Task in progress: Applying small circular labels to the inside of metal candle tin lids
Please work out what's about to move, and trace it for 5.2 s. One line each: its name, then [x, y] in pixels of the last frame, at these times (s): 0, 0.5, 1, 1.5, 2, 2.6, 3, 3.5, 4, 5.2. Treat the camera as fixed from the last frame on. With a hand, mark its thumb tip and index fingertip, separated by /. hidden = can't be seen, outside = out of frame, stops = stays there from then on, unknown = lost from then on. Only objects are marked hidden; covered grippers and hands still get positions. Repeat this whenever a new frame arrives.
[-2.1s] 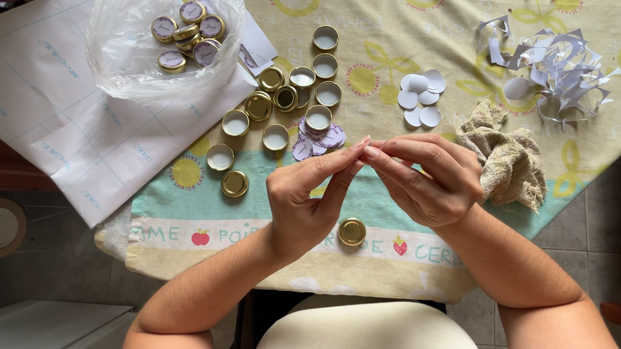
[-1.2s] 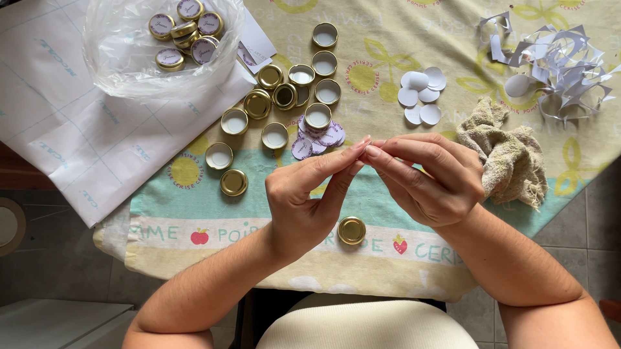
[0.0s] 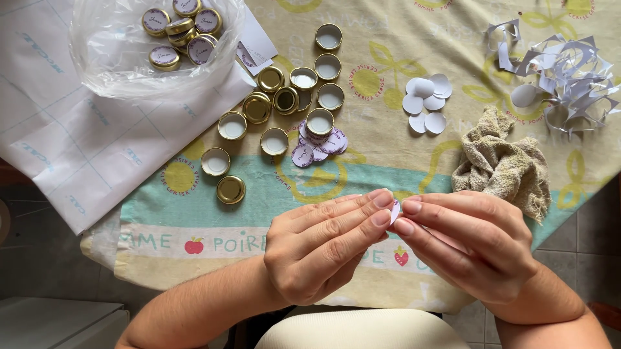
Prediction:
round purple-printed label: [395, 211] [395, 212] [396, 213] [395, 212] [390, 205] [393, 207] [393, 206] [393, 206] [393, 206] [388, 201]
left hand: [368, 238]/[385, 216] [368, 237]/[386, 216] [369, 237]/[384, 218] [369, 235]/[385, 216] [361, 237]/[380, 210] [361, 236]/[386, 213] [359, 238]/[386, 212] [363, 234]/[385, 211] [360, 239]/[387, 212] [369, 217]/[379, 198]
right hand: [405, 228]/[398, 222] [406, 229]/[399, 221] [406, 228]/[399, 222] [407, 229]/[396, 220] [395, 226]/[399, 214] [406, 224]/[402, 215] [407, 226]/[401, 216] [406, 226]/[403, 215] [408, 226]/[403, 215] [395, 211]/[400, 205]

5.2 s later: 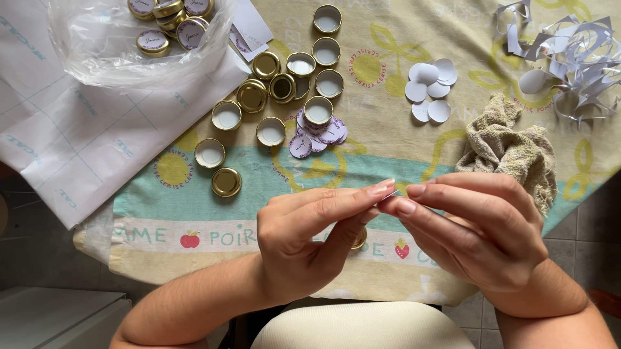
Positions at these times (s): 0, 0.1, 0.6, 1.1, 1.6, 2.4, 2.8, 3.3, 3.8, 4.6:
left hand: [370, 213]/[380, 193] [367, 215]/[380, 193] [358, 233]/[384, 206] [359, 231]/[383, 206] [358, 231]/[384, 204] [361, 226]/[383, 202] [359, 229]/[384, 204] [359, 229]/[384, 204] [353, 233]/[385, 205] [357, 229]/[386, 202]
right hand: [397, 206]/[402, 200] [401, 206]/[401, 201] [406, 212]/[399, 207] [407, 216]/[401, 208] stops

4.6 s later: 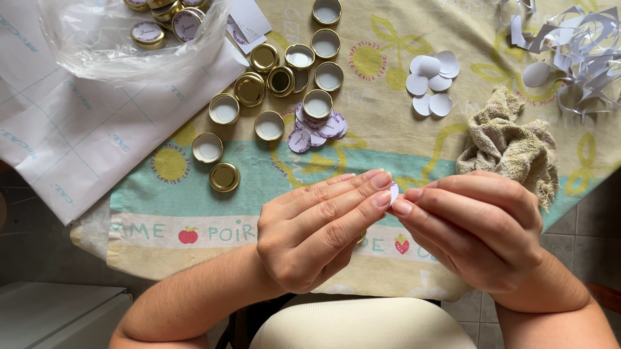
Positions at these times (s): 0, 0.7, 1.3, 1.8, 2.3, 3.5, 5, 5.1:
round purple-printed label: [393, 194] [369, 175] [361, 166] [370, 160] [362, 228] [350, 233] [346, 231] [345, 233]
gold metal lid: [360, 238] [360, 238] [360, 238] [360, 238] [348, 245] [344, 242] [337, 236] [337, 237]
left hand: [357, 225]/[386, 197] [359, 173]/[368, 165] [353, 154]/[368, 162] [358, 154]/[384, 175] [348, 256]/[338, 218] [348, 246]/[344, 238] [343, 245]/[330, 213] [343, 245]/[330, 213]
right hand: [405, 212]/[401, 200] [380, 183]/[380, 176] [409, 126]/[417, 124] [391, 157]/[395, 161] [373, 231]/[375, 231] [365, 234]/[370, 234] [367, 239]/[345, 236] [365, 239]/[343, 236]

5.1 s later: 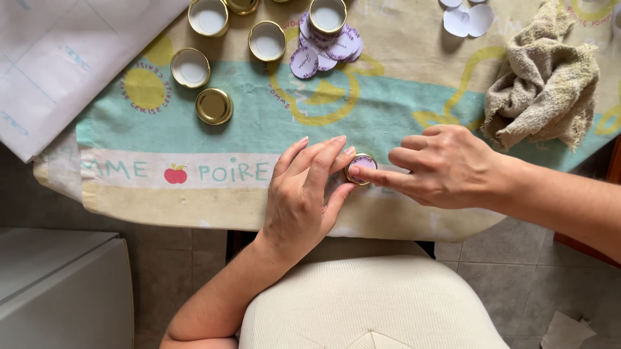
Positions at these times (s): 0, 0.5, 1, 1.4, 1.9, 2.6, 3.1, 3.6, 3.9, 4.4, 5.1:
round purple-printed label: [362, 168] [361, 165] [360, 167] [361, 169] [363, 166] [369, 171] [373, 166] [379, 176] [386, 181] [389, 177] [379, 180]
gold metal lid: [361, 169] [361, 167] [361, 169] [360, 170] [362, 168] [371, 171] [374, 166] [379, 176] [386, 180] [390, 176] [380, 178]
left hand: [358, 181]/[346, 145] [357, 181]/[345, 147] [359, 183]/[346, 148] [359, 183]/[346, 148] [357, 183]/[343, 146] [368, 187]/[348, 146] [374, 172]/[368, 165] [369, 180]/[367, 171] [369, 179]/[372, 181] [376, 180]/[376, 184] [361, 171]/[361, 181]
right hand: [385, 174]/[359, 172] [396, 178]/[365, 178] [403, 183]/[375, 173] [392, 173]/[364, 165] [381, 189]/[357, 178] [384, 182]/[374, 142] [372, 179]/[369, 169] [392, 165]/[385, 173] [393, 165]/[389, 176] [379, 177]/[390, 181] [381, 181]/[382, 187]

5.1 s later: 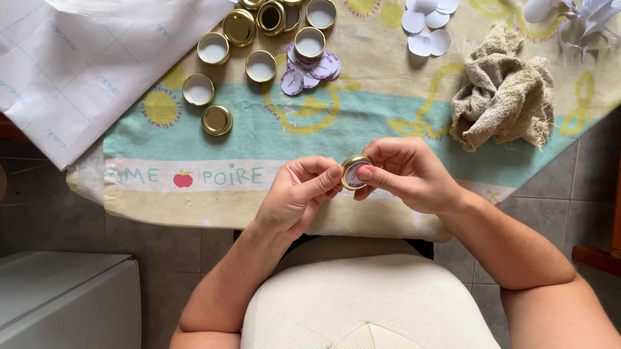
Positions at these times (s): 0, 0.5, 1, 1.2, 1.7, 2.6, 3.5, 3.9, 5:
round purple-printed label: [356, 175] [363, 169] outside outside stops
gold metal lid: [356, 173] [363, 169] outside outside stops
gold metal lid: [260, 66] [260, 66] [260, 66] [260, 66] [296, 92] hidden [384, 155] [347, 173] [361, 182]
crumpled beige cloth: [504, 93] [504, 93] [504, 93] [504, 93] [504, 93] [517, 73] [509, 88] stops
left hand: [339, 167]/[340, 176] [375, 187]/[361, 145] outside [254, 63]/[251, 55] [282, 84]/[287, 84] [451, 43]/[491, 65] [383, 106]/[410, 146] [335, 162]/[335, 135] [299, 89]/[284, 65]
right hand: [353, 172]/[356, 178] [362, 155]/[363, 172] [385, 163]/[369, 151] [379, 166]/[368, 159] [381, 144]/[379, 136] [465, 140]/[467, 88] [416, 171]/[436, 116] [358, 172]/[363, 171] [371, 88]/[376, 82]

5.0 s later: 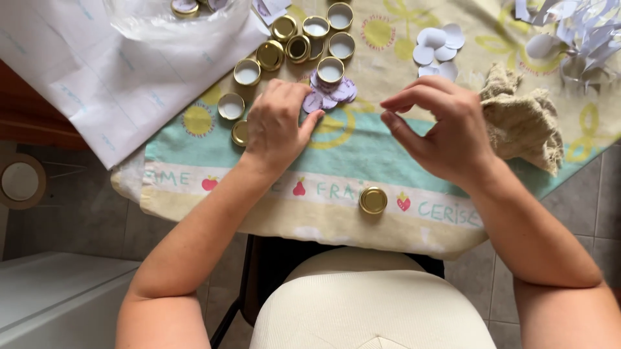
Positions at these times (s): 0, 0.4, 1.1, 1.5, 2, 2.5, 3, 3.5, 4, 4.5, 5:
crumpled beige cloth: [519, 121] [519, 121] [519, 121] [519, 121] [519, 121] [519, 121] [519, 121] [519, 121] [504, 120] [491, 108] [491, 108]
round purple-printed label: [311, 103] [375, 117] [382, 122] [386, 132] [386, 135] [387, 136] [387, 134] [377, 121] [376, 119] [378, 118] [378, 130]
left hand: [319, 114]/[308, 93] [377, 104]/[380, 106] [370, 125]/[383, 101] [372, 137]/[383, 110] [367, 138]/[382, 115] [369, 137]/[383, 116] [365, 132]/[382, 119] [367, 115]/[383, 117] [366, 113]/[381, 116] [364, 117]/[379, 109] [358, 131]/[372, 111]
right hand: [381, 114]/[386, 110] [387, 117]/[391, 111] [388, 117]/[394, 112] [394, 137]/[394, 129] [396, 142]/[393, 133] [397, 141]/[393, 134] [400, 127]/[392, 123] [548, 58]/[579, 65] [507, 126]/[515, 127] [518, 116]/[556, 93] [383, 134]/[379, 127]

